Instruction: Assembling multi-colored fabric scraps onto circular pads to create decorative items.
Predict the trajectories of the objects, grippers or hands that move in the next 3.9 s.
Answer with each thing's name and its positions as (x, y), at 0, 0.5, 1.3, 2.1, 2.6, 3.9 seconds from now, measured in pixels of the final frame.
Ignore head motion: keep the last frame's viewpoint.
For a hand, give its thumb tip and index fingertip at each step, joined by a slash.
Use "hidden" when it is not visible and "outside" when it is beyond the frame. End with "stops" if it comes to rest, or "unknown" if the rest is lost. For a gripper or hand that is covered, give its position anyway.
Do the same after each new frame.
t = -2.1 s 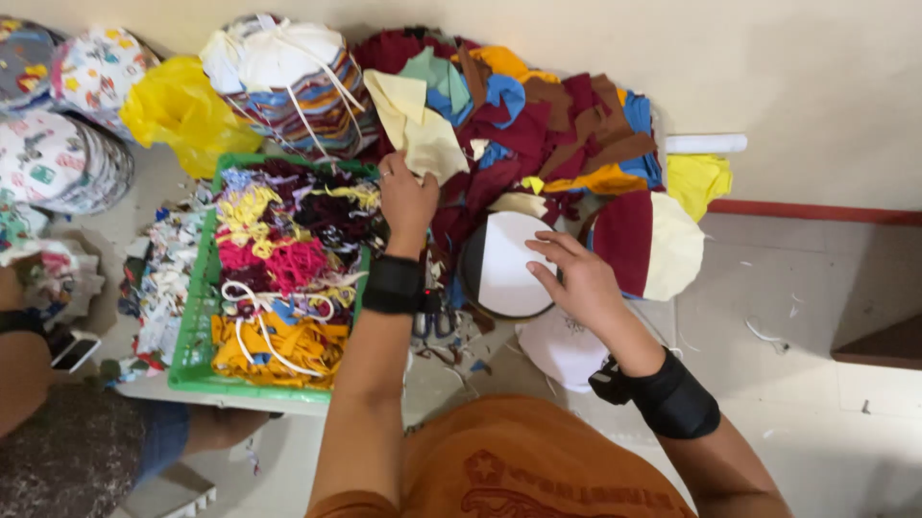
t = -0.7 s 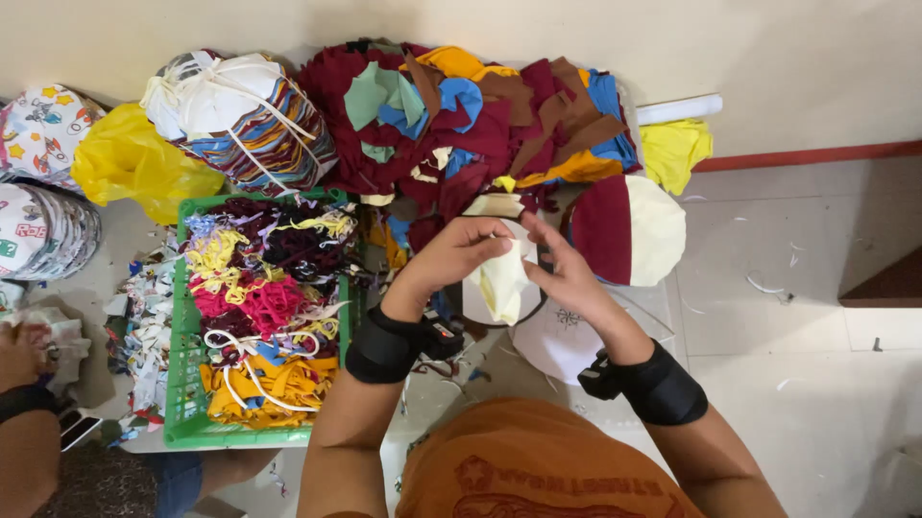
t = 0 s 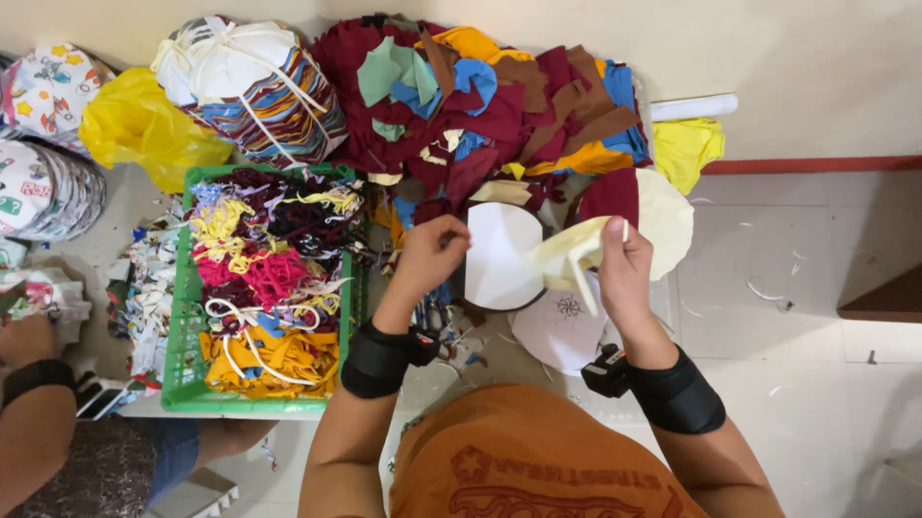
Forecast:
cream fabric piece: (572, 252) (537, 279) (547, 261) (488, 277) (500, 276) (495, 250)
left hand: (467, 242)/(467, 236) (535, 262)/(534, 259) (500, 292)/(506, 288) (499, 269)/(500, 252) (494, 258)/(504, 235) (441, 238)/(437, 223)
right hand: (614, 222)/(585, 240) (554, 248)/(546, 228) (596, 249)/(583, 242) (555, 306)/(551, 302) (535, 298)/(533, 273) (558, 260)/(558, 255)

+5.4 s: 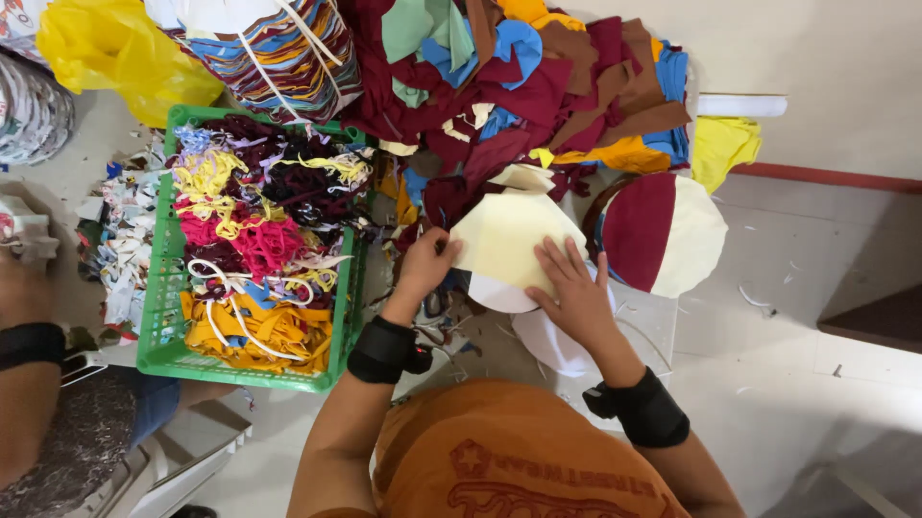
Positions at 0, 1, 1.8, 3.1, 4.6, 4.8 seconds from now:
cream fabric piece: (514, 239) (521, 241) (520, 238) (510, 240) (495, 246) (495, 246)
left hand: (460, 243)/(448, 243) (503, 275)/(498, 231) (501, 277)/(495, 232) (494, 309)/(480, 229) (468, 116)/(464, 111) (468, 98)/(459, 102)
right hand: (528, 291)/(539, 249) (530, 291)/(554, 242) (527, 290)/(550, 241) (523, 290)/(549, 241) (561, 296)/(564, 272) (563, 295)/(566, 271)

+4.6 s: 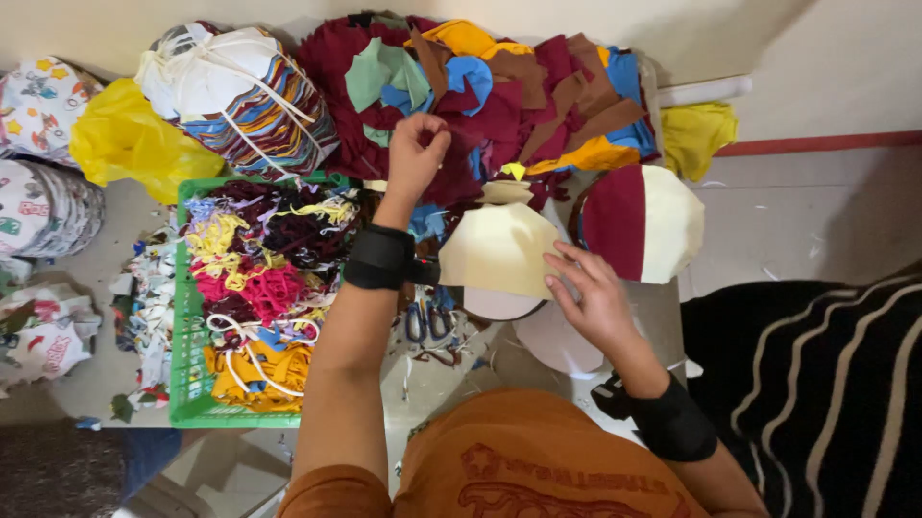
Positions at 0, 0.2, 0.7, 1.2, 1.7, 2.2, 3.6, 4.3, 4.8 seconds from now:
maroon fabric piece: (452, 161) (449, 149) (423, 131) (412, 115) (428, 145) stops
blue fabric piece: (468, 81) (468, 81) (468, 81) (468, 81) (468, 81) (475, 74) (517, 143) (554, 250) (543, 271)
left hand: (446, 134)/(442, 131) (439, 118)/(432, 123) (397, 92)/(385, 99) (363, 73)/(347, 63) (449, 104)/(435, 97) (449, 68)/(443, 60) (497, 131)/(499, 115) (539, 241)/(550, 222) (523, 260)/(534, 241)
right hand: (548, 280)/(548, 257) (550, 278)/(550, 255) (557, 274)/(556, 253) (557, 273)/(556, 253) (554, 265)/(551, 246) (551, 264)/(548, 247) (562, 259)/(573, 227) (592, 255)/(587, 239) (558, 282)/(563, 284)

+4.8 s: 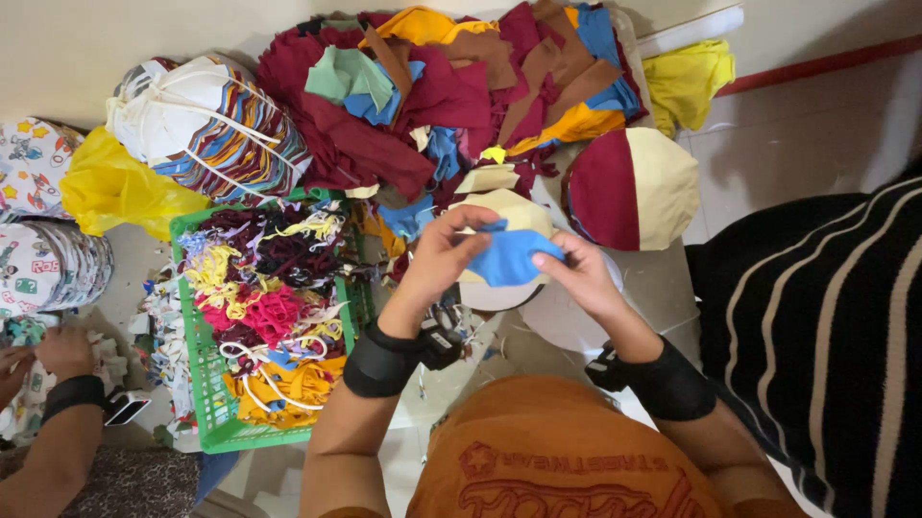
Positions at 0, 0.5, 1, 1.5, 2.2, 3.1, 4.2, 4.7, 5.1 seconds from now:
blue fabric piece: (511, 256) (512, 255) (526, 249) (493, 253) (504, 255) (532, 277) (521, 277) (505, 280) (496, 294)
left hand: (491, 247)/(499, 226) (466, 254)/(478, 225) (464, 248)/(455, 247) (450, 239)/(457, 232) (452, 251)/(456, 236) (487, 263)/(485, 274) (476, 262)/(462, 265) (433, 245)/(442, 264) (437, 266)/(436, 269)
right hand: (537, 261)/(543, 262) (549, 253)/(561, 245) (563, 244)/(578, 225) (556, 259)/(554, 243) (565, 256)/(567, 247) (596, 244)/(586, 277) (574, 256)/(564, 252) (565, 262)/(559, 273) (546, 275)/(544, 274)

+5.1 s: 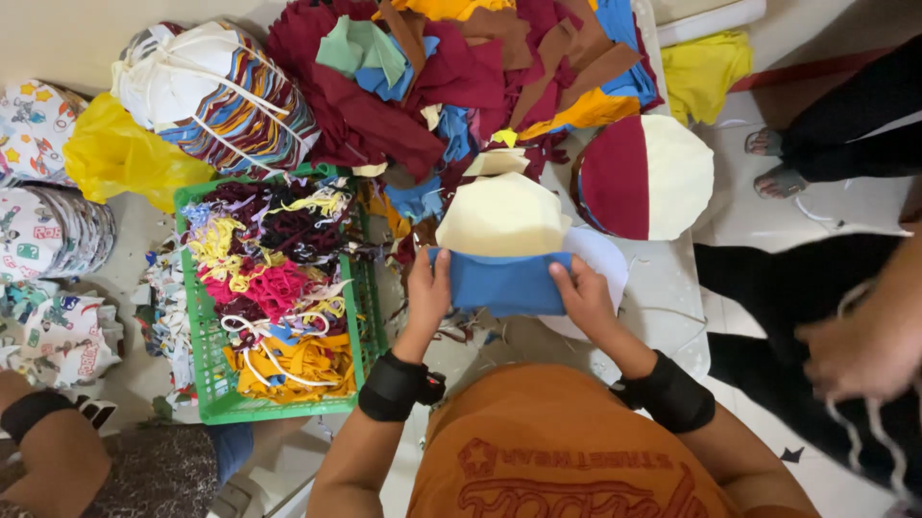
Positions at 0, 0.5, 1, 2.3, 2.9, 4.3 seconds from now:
blue fabric piece: (503, 283) (508, 289) (502, 280) (519, 270) (503, 269) (492, 277)
left hand: (443, 251)/(441, 255) (448, 256)/(444, 253) (452, 256)/(445, 253) (488, 270)/(489, 256) (498, 307)/(478, 243) (441, 254)/(433, 248)
right hand: (555, 265)/(552, 264) (562, 282)/(566, 286) (553, 279)/(568, 298) (563, 263)/(581, 259) (521, 304)/(525, 248) (550, 277)/(562, 271)

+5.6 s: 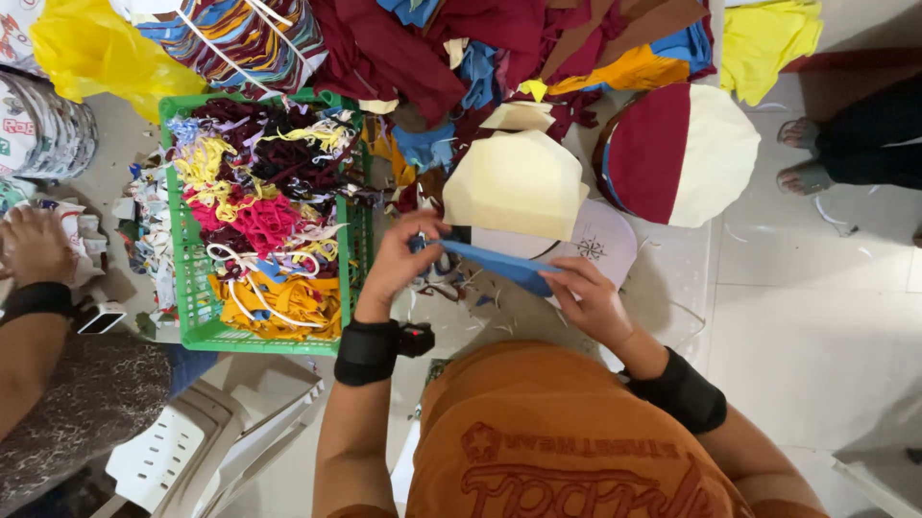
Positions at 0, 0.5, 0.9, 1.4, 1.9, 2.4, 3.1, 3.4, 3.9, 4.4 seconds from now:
blue fabric piece: (501, 265) (509, 239) (508, 235) (511, 233) (498, 237) stops
bunch of small fabric trimmings: hidden hidden hidden hidden hidden (423, 212) (456, 239) (440, 240) (434, 252) (440, 256)
left hand: (440, 250)/(436, 238) (465, 204)/(454, 201) (466, 207)/(449, 198) (513, 254)/(508, 211) (489, 272)/(447, 197) (405, 218)/(390, 192) (448, 220)/(447, 204) (423, 240)/(417, 231) (426, 264)/(420, 259) (422, 247)/(420, 243)
right hand: (552, 282)/(544, 272) (556, 260)/(559, 232) (559, 258)/(566, 224) (527, 265)/(534, 223) (527, 268)/(541, 222) (530, 241)/(534, 210) (483, 294)/(480, 254) (464, 296)/(468, 245) (444, 280)/(452, 245) (488, 312)/(461, 302)

